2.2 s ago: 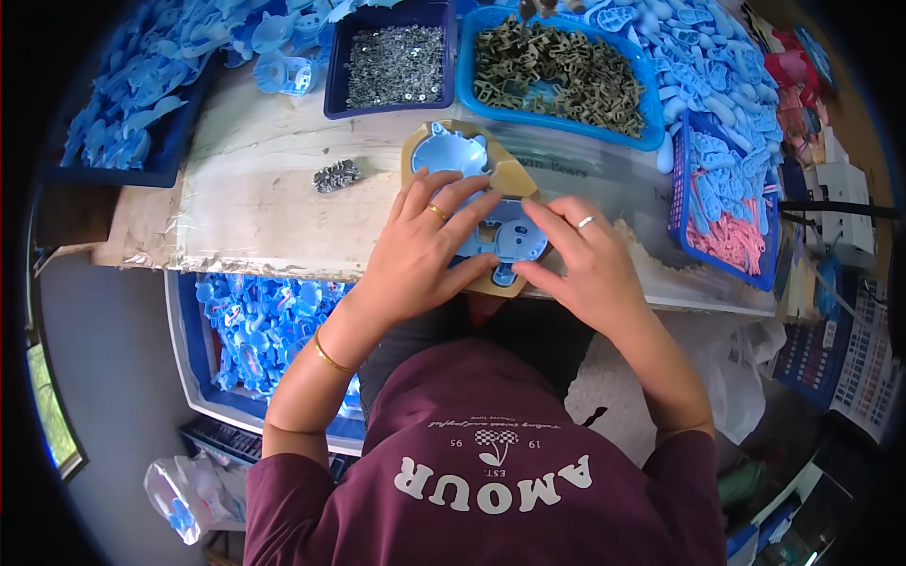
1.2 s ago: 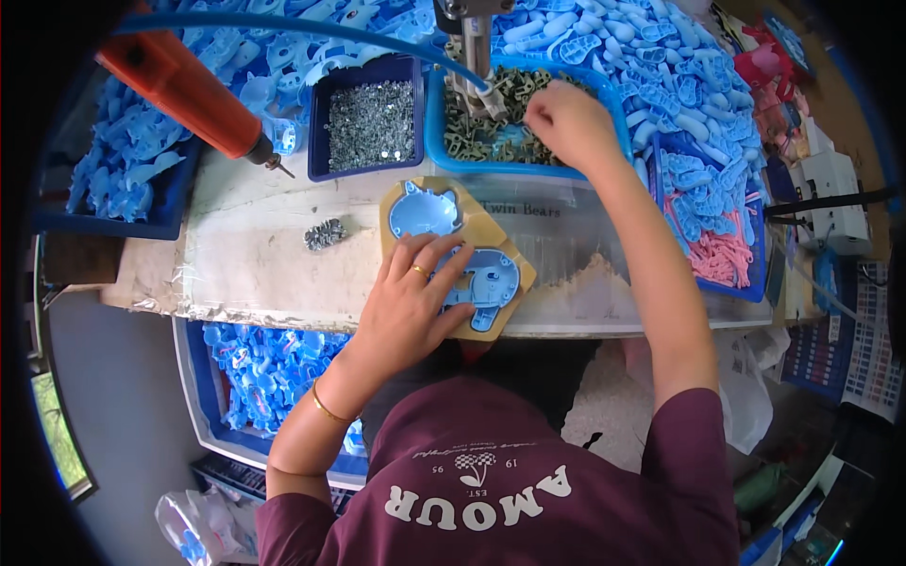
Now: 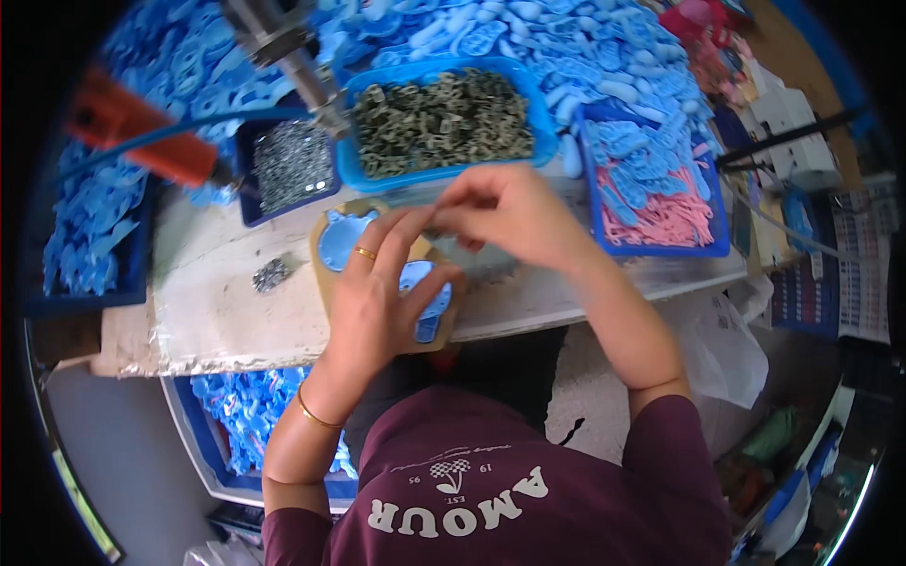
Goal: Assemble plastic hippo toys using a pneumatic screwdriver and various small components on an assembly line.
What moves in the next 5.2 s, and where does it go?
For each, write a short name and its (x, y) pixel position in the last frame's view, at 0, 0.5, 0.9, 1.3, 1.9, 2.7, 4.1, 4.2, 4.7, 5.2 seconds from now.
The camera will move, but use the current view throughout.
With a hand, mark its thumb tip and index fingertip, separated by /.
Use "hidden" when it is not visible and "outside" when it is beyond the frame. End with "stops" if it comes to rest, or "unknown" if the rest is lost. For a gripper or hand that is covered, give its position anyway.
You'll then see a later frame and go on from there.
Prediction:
blue hippo body shell: (371, 266) (371, 266) (371, 266) (371, 266) (371, 266) (371, 266) (372, 273) (367, 272) (348, 290) (348, 290)
orange electric screwdriver: (144, 133) (144, 133) (144, 133) (144, 133) (144, 133) hidden hidden hidden hidden (253, 99)
pink plastic lever: hidden hidden hidden (548, 203) (435, 273) (375, 296) (395, 286) (392, 284) (393, 294) (393, 294)
small olive plastic clip: (430, 226) (453, 258) (443, 262) (437, 268) (424, 270) (364, 292) hidden hidden (368, 291) (368, 291)
left hand: (446, 270)/(431, 212) (444, 279)/(446, 252) (429, 266)/(437, 255) (422, 252)/(429, 254) (412, 264)/(418, 267) (330, 283)/(329, 268) (388, 330)/(380, 298) (386, 329)/(378, 296) (291, 219)/(291, 219) (337, 148)/(332, 148)
right hand: (436, 221)/(433, 214) (552, 234)/(546, 227) (657, 212)/(660, 203) (566, 214)/(551, 197) (457, 273)/(453, 258) (390, 295)/(390, 288) (431, 286)/(436, 281) (427, 286)/(434, 280) (153, 107)/(147, 27) (202, 149)/(220, 110)

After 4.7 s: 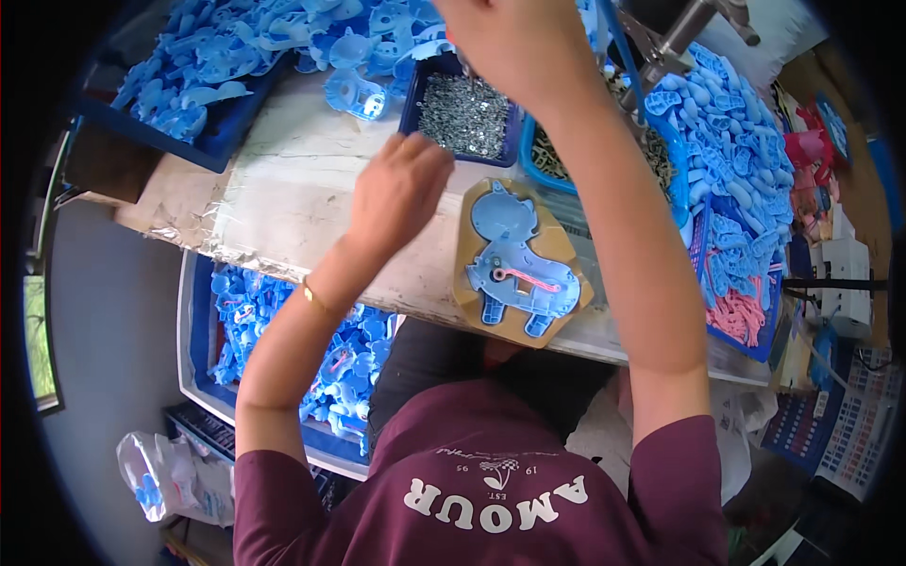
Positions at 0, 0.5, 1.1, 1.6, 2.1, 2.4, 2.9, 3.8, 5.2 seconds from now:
blue hippo body shell: (515, 258) (515, 258) (515, 258) (515, 258) (515, 258) (519, 259) (516, 257) (513, 263) (495, 300)
orange electric screwdriver: hidden (521, 45) (596, 99) (654, 144) (664, 160) (657, 179) (642, 192) (338, 24) (338, 24)
black and silver pneumatic screwdriver: (682, 35) (682, 35) hidden hidden hidden hidden hidden (614, 56) (683, 113)
pink plastic lever: (527, 279) (527, 279) (527, 279) (527, 279) (527, 279) (527, 279) (527, 279) (527, 279) (499, 319)
blue hippo leg piece: (538, 324) (538, 324) (538, 324) (538, 324) (538, 324) (538, 324) (538, 324) (538, 324) (483, 375)
left hand: (443, 167)/(443, 167) (490, 125)/(482, 122) (520, 244)/(511, 229) (545, 280)/(536, 265) (548, 289)/(539, 275) (547, 311)/(552, 262) (537, 307)/(537, 273) (502, 317)/(515, 278) (422, 338)/(430, 325)
right hand: outside (465, 52)/(491, 31) (519, 149)/(508, 107) (566, 192)/(550, 144) (576, 212)/(555, 160) (584, 226)/(574, 185) (569, 230)/(566, 210) outside (804, 81)/(788, 62)

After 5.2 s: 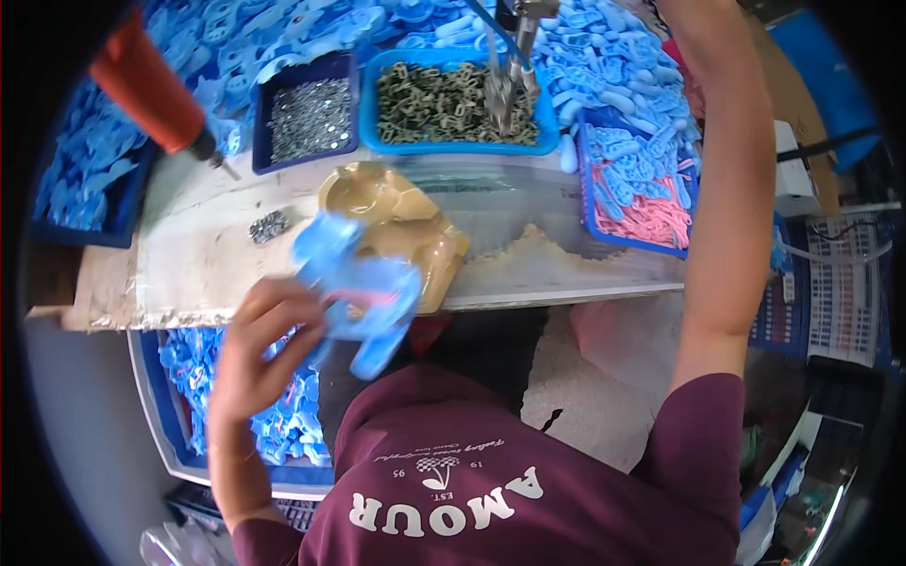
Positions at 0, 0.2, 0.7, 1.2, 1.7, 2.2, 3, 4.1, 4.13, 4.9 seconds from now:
blue hippo body shell: (354, 280) (227, 384) hidden hidden hidden hidden hidden hidden hidden hidden
blue hippo body shell: hidden hidden hidden hidden hidden hidden (286, 277) (384, 235) (383, 235) (376, 230)
black and silver pneumatic screwdriver: (517, 35) (418, 62) stops
pink plastic lever: (361, 297) (236, 395) hidden hidden hidden hidden hidden hidden hidden hidden
blue hippo leg piece: hidden hidden (636, 187) (447, 276) (423, 260) (419, 288) stops
blue hippo leg piece: hidden hidden hidden hidden (585, 174) (341, 276) (339, 289) stops
left hand: (310, 340)/(310, 325) (210, 423)/(205, 398) (349, 358)/(358, 310) (441, 315)/(447, 293) (431, 313)/(437, 283) (287, 258)/(282, 244) (354, 319)/(343, 320) (396, 278)/(382, 220) (396, 279)/(382, 220) (395, 252)/(388, 199)
right hand: outside (616, 141)/(616, 138) (615, 196)/(620, 194) (595, 212)/(598, 197) (596, 185)/(600, 173) (379, 259)/(369, 246) (453, 227)/(445, 219) (444, 272)/(429, 227) (445, 271)/(430, 226) (456, 144)/(440, 130)

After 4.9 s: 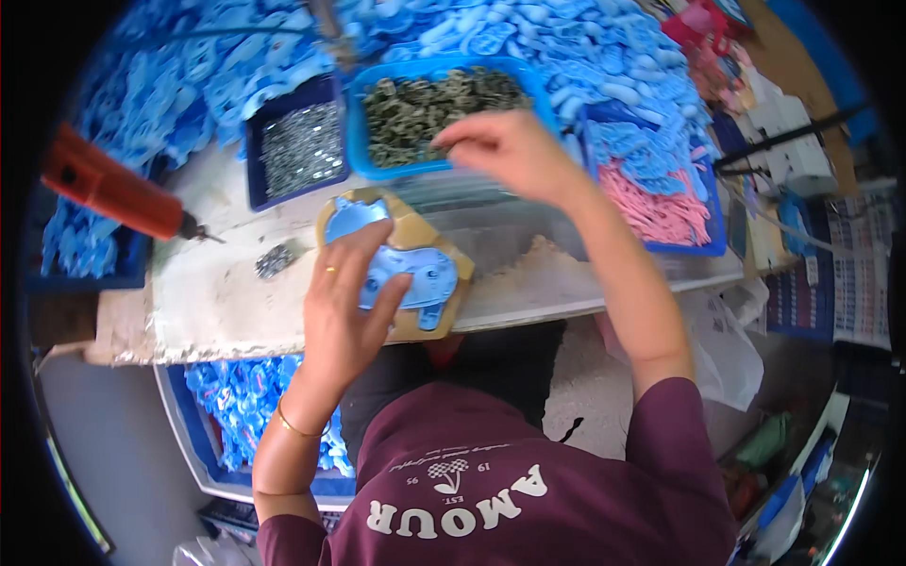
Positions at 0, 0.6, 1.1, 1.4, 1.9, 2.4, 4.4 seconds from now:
pink plastic lever: hidden hidden (639, 208) (477, 257) (389, 296) (361, 296) (370, 292)
small olive plastic clip: (437, 146) (442, 282) (427, 282) (427, 276) (406, 286) (377, 278) (367, 283)
left hand: (402, 279)/(389, 227) (425, 281)/(428, 270) (409, 278)/(416, 266) (410, 262)/(419, 255) (398, 272)/(406, 265) (333, 258)/(339, 234) (380, 312)/(368, 279)
right hand: (457, 160)/(440, 146) (642, 220)/(638, 206) (659, 208)/(654, 199) (512, 272)/(507, 260) (441, 286)/(444, 270) (407, 283)/(403, 271) (192, 171)/(191, 90)

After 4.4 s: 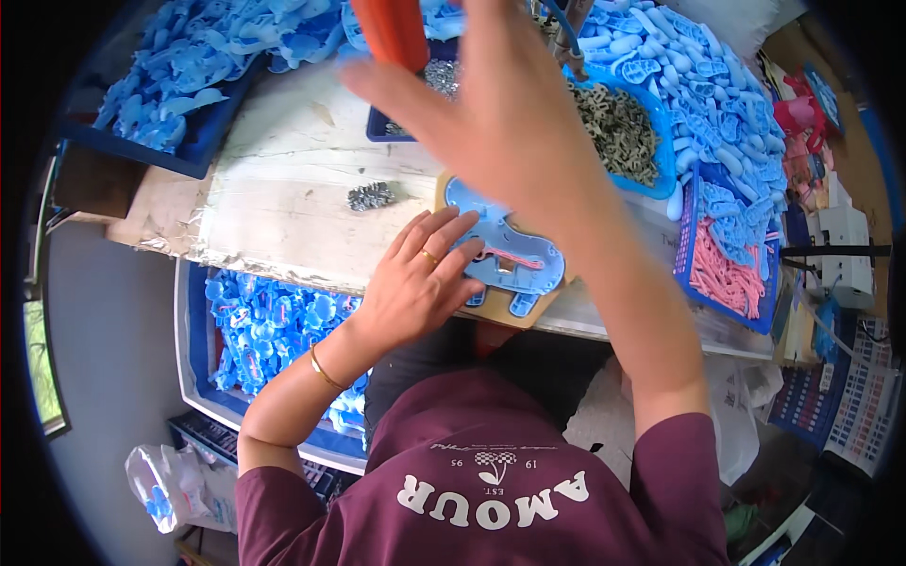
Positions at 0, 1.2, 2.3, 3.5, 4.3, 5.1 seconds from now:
orange electric screwdriver: (392, 28) (575, 46) (620, 140) (315, 75) stops
black and silver pneumatic screwdriver: (571, 31) hidden hidden (595, 33) (587, 112) (636, 53)
blue hippo leg piece: (522, 303) (522, 303) (522, 303) (522, 303) (522, 303) (521, 324)
left hand: (471, 282)/(473, 247) (512, 206)/(505, 191) (518, 287)/(522, 256) (487, 291)/(507, 256) (491, 292)/(507, 253) (465, 298)/(467, 280)
right hand: (375, 58)/outside (519, 96)/(493, 48) (544, 185)/(541, 157) unknown

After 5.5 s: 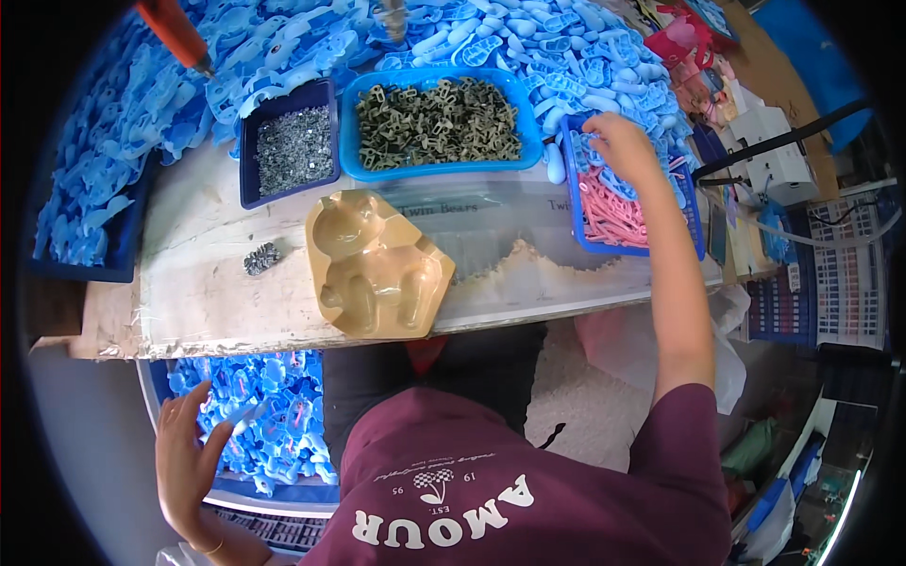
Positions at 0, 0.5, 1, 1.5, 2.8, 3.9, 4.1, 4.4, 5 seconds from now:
blue hippo leg piece: hidden (616, 116) (473, 273) hidden (369, 301) (617, 263) (684, 280) (801, 249) hidden
blue hippo leg piece: hidden hidden hidden (652, 146) (412, 303) (421, 293) stops
left hand: (225, 429)/(209, 397) (393, 360)/(405, 318) (465, 327)/(488, 295) unknown
right hand: (594, 140)/(586, 128) (611, 128)/(614, 104) (521, 246)/(499, 246) (654, 150)/(662, 138) (404, 305)/(396, 285) (629, 279)/(628, 270) (690, 292)/(692, 282) (801, 258)/(803, 261) (608, 99)/(604, 86)

